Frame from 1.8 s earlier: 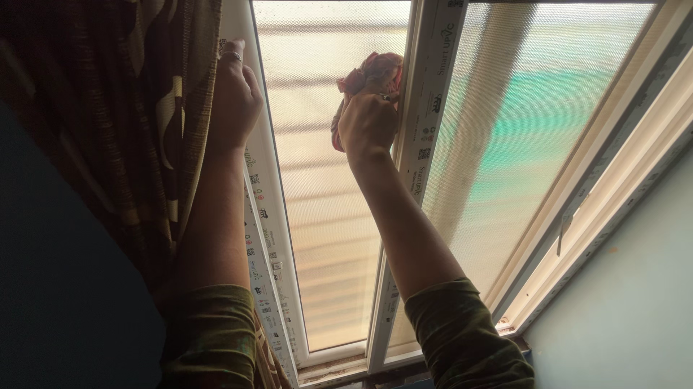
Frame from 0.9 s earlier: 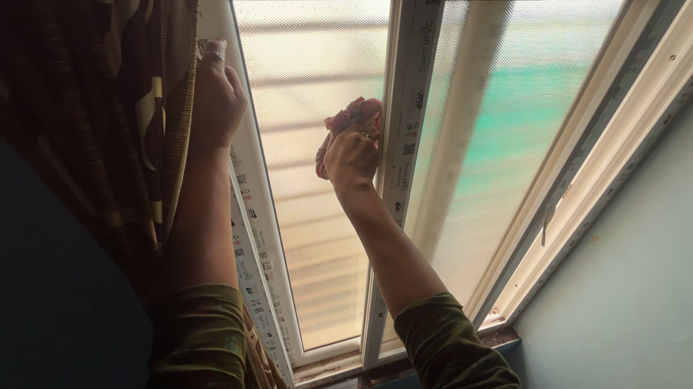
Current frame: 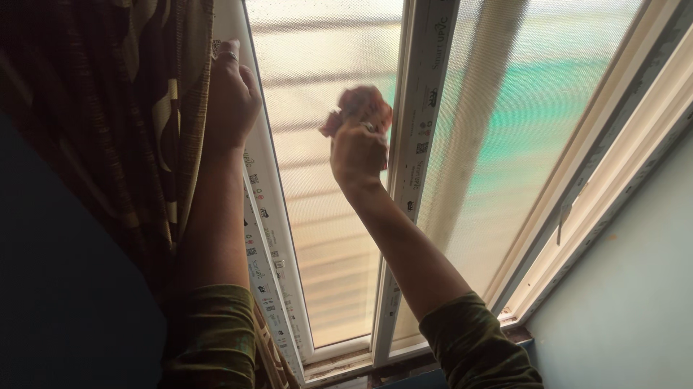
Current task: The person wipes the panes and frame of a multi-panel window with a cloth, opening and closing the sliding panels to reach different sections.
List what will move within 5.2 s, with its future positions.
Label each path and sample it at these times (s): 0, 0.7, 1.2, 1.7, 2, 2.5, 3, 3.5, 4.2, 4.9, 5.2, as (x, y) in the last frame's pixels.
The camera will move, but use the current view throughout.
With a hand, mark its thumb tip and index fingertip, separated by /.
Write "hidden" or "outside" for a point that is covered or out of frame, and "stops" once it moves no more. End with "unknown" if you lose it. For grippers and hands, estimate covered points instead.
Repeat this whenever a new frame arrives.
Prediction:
crumpled reddish cloth: (360, 113) (318, 150) (322, 167) (324, 198) (325, 216) (327, 156) (292, 63) (315, 123) (370, 132) (413, 85) (394, 45)
white-framed frosted sliding window panel: (496, 171) (496, 171) (496, 171) (496, 171) (496, 171) (496, 171) (496, 171) (497, 170) (532, 166) (556, 184) (556, 184)
left hand: (233, 58)/(233, 38) (232, 57)/(232, 38) (231, 57)/(230, 37) (229, 57)/(227, 37) (225, 54)/(225, 34) (223, 59)/(222, 38) (222, 54)/(211, 12) (217, 55)/(219, 62) (199, 70)/(193, 27) (191, 73)/(197, 29) (196, 71)/(201, 34)
right hand: (334, 138)/(367, 94) (289, 178)/(278, 147) (296, 194)/(280, 171) (298, 218)/(284, 202) (312, 239)/(289, 228) (309, 167)/(312, 147) (279, 83)/(253, 55) (299, 155)/(269, 148) (349, 165)/(330, 159) (399, 98)/(387, 83) (372, 35)/(362, 44)

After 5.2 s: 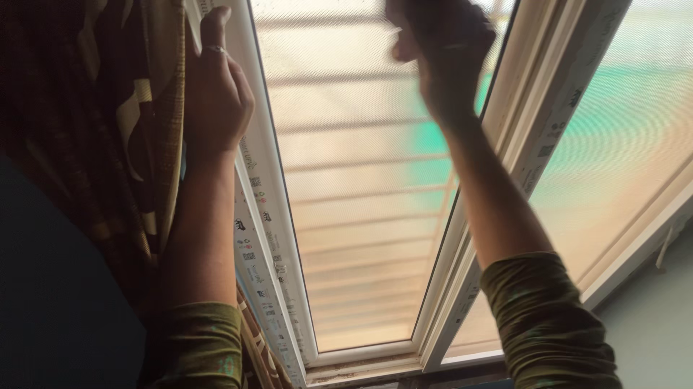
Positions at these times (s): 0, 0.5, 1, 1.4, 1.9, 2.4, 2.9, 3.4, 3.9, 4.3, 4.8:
crumpled reddish cloth: (433, 22) (461, 25) (431, 12) (470, 12) (465, 44) (473, 54) (470, 9) (469, 53) (481, 45) (486, 42) (468, 32)
left hand: (213, 48)/(219, 6) (213, 57)/(217, 10) (215, 58)/(219, 12) (215, 57)/(219, 10) (218, 57)/(220, 11) (217, 56)/(221, 13) (220, 59)/(224, 16) (217, 51)/(218, 7) (228, 59)/(226, 13) (222, 57)/(225, 11) (236, 62)/(239, 20)
right hand: (409, 10)/(396, 20) (426, 31)/(427, 3) (424, 4)/outside outside outside (454, 49)/(505, 29) (451, 10)/outside (485, 30)/(507, 8) (507, 12)/outside (501, 8)/outside (439, 47)/(456, 11)

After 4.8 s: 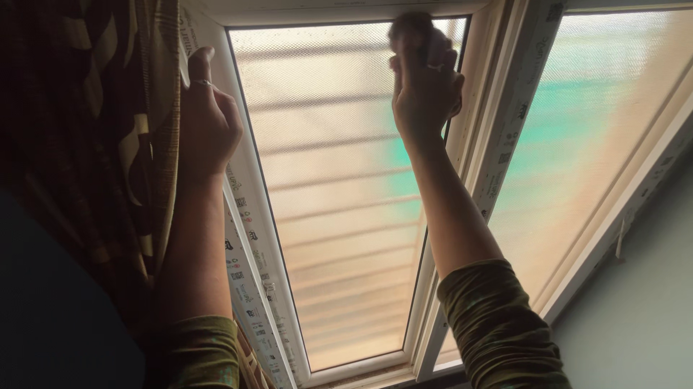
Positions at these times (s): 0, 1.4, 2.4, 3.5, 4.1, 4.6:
crumpled reddish cloth: (420, 45) (334, 57) (346, 50) (260, 41) (345, 33) (394, 26)
left hand: (206, 86)/(206, 47) (185, 95)/(186, 57) (198, 92)/(182, 43) (205, 93)/(199, 83) (214, 95)/(191, 52) (216, 92)/(195, 46)
right hand: (396, 61)/(406, 28) (314, 62)/(298, 38) (320, 56)/(313, 32) (224, 53)/(216, 34) (316, 34)/(327, 15) (378, 26)/(373, 29)

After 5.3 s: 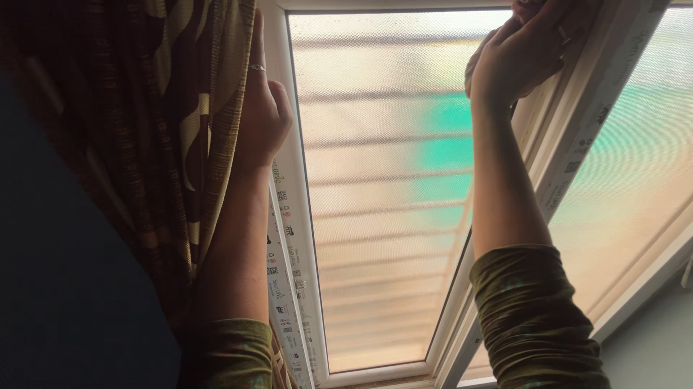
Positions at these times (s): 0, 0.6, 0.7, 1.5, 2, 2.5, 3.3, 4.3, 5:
crumpled reddish cloth: (506, 41) (500, 58) (497, 54) (434, 52) (385, 54) (343, 54) (315, 63) (317, 95) (321, 104)
left hand: (263, 81)/(257, 24) (260, 81)/(255, 28) (261, 78)/(254, 27) (245, 78)/(240, 33) (245, 75)/(235, 39) (242, 75)/(231, 45) (240, 77)/(232, 49) (217, 77)/(210, 35) (226, 87)/(220, 46)
right hand: (527, 20)/outside (506, 49)/(538, 24) (501, 44)/(532, 17) (412, 53)/(423, 24) (364, 52)/(366, 20) (319, 51)/(316, 18) (286, 71)/(274, 50) (282, 103)/(281, 102) (286, 110)/(283, 110)

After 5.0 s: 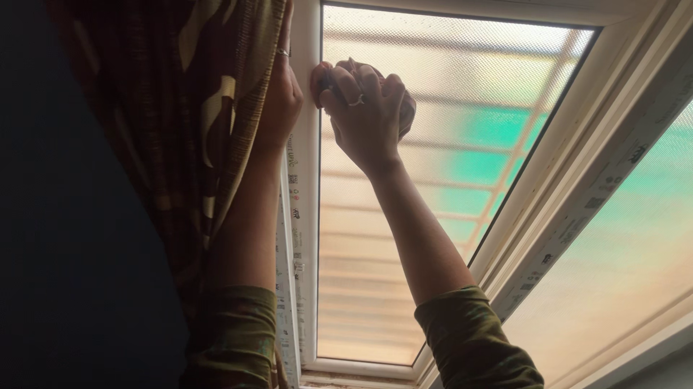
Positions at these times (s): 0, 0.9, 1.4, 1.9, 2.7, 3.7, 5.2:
crumpled reddish cloth: (364, 95) (352, 138) (353, 111) (381, 61) (467, 58) (554, 72) (533, 94)
left hand: (278, 65)/(280, 25) (281, 55)/(282, 25) (279, 55)/(280, 29) (281, 57)/(279, 26) (288, 65)/(296, 24) (300, 57)/(308, 18) (307, 48)/(312, 15)
right hand: (330, 96)/(327, 95) (325, 143)/(319, 136) (328, 111)/(318, 96) (359, 58)/(357, 35) (444, 59)/(449, 31) (544, 64)/(557, 41) (521, 104)/(558, 64)

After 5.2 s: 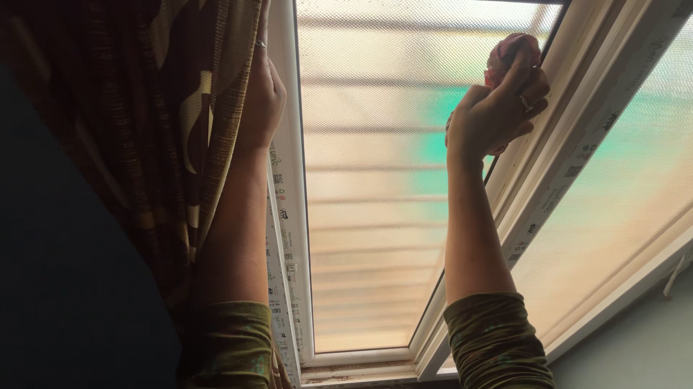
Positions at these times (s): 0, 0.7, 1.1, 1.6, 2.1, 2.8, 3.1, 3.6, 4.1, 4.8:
crumpled reddish cloth: (501, 78) (481, 73) (470, 71) (455, 70) (440, 65) (414, 60) (401, 56) (380, 53) (352, 52) (317, 57)
left hand: (261, 47)/(261, 11) (259, 48)/(261, 5) (255, 47)/(262, 4) (257, 56)/(258, 21) (260, 54)/(259, 12) (255, 54)/(253, 13) (253, 51)/(251, 12) (248, 57)/(246, 19) (252, 58)/(244, 28) (250, 52)/(244, 19)
right hand: (490, 88)/(524, 46) (466, 82)/(495, 44) (449, 84)/(478, 47) (431, 83)/(463, 45) (416, 83)/(445, 39) (390, 78)/(419, 32) (379, 74)/(404, 27) (361, 69)/(379, 23) (338, 75)/(353, 20) (298, 83)/(294, 38)

